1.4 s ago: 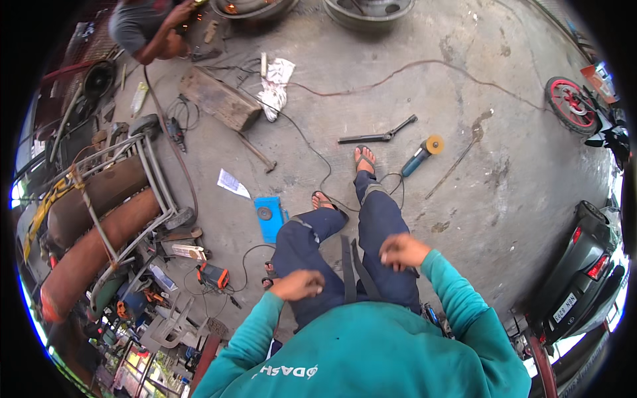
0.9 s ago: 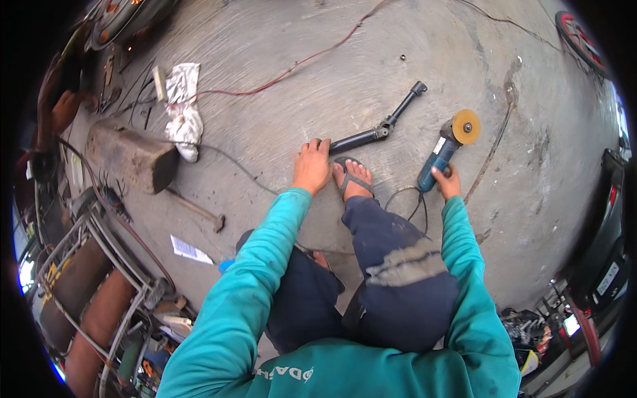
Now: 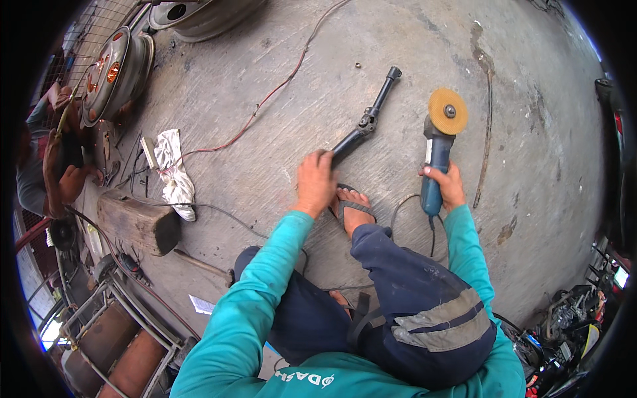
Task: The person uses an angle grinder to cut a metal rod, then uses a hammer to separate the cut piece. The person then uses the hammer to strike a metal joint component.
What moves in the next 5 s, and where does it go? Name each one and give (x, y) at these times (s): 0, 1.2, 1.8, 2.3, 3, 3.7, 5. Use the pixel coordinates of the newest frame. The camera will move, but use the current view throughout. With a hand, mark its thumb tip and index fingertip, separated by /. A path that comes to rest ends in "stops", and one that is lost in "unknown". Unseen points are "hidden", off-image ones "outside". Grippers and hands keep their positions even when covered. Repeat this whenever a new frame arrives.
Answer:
blue angle grinder with yellow disc: (439, 147) (418, 144) (431, 159) (418, 151) (420, 148) (419, 144) (419, 141)
black metal shaft with universal joint: (360, 133) (344, 133) (353, 137) (354, 138) (354, 136) (354, 136) hidden
left hand: (339, 172)/(332, 153) (429, 193)/(408, 164) (320, 177)/(313, 164) (323, 173)/(316, 162) (335, 171)/(324, 167) (333, 170)/(325, 162) unknown
right hand: (425, 169)/(430, 160) (445, 135)/(410, 142) (426, 151)/(421, 143) (410, 158)/(412, 146) (413, 158)/(423, 136) (413, 157)/(424, 136) (412, 154)/(422, 131)

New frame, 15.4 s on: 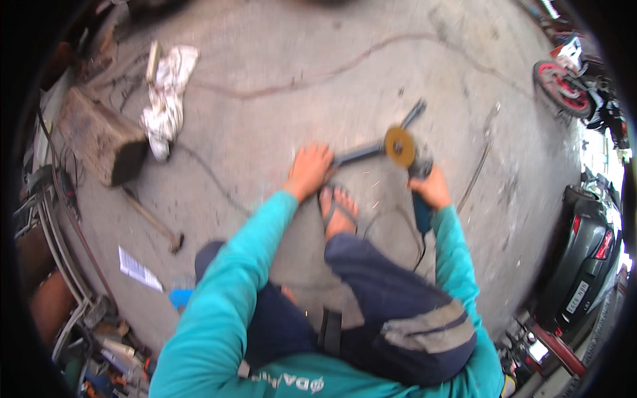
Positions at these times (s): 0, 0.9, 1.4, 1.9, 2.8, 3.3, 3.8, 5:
blue angle grinder with yellow disc: (419, 173) (416, 185) (412, 181) (411, 184) (411, 181) (412, 178) (412, 178) (400, 166)
black metal shaft with universal joint: (374, 149) (370, 147) (370, 147) (370, 147) (371, 146) (369, 146) (370, 146) (356, 143)
left hand: (334, 178)/(329, 166) (327, 167)/(326, 156) (330, 168)/(325, 157) (331, 167)/(327, 156) (331, 167)/(327, 157) (332, 167)/(327, 156) (332, 167)/(328, 155) (318, 160)/(315, 148)
right hand: (407, 187)/(414, 171) (407, 193)/(416, 178) (402, 190)/(414, 177) (403, 193)/(414, 178) (401, 192)/(412, 176) (403, 189)/(414, 176) (402, 186)/(413, 174) (389, 173)/(394, 166)

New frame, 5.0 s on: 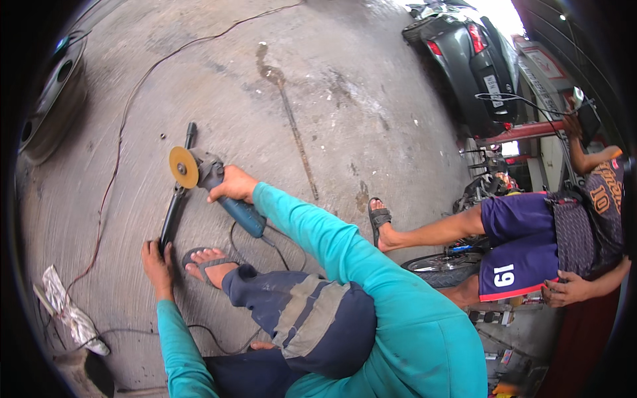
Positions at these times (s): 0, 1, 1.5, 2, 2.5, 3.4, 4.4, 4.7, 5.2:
blue angle grinder with yellow disc: (215, 184) (215, 186) (217, 185) (217, 185) (219, 183) (230, 192) (238, 190) stops
right hand: (211, 200)/(213, 188) (204, 202)/(209, 190) (205, 199)/(210, 188) (206, 198)/(211, 189) (210, 197)/(214, 186) (227, 205)/(228, 193) (237, 205)/(238, 186) stops

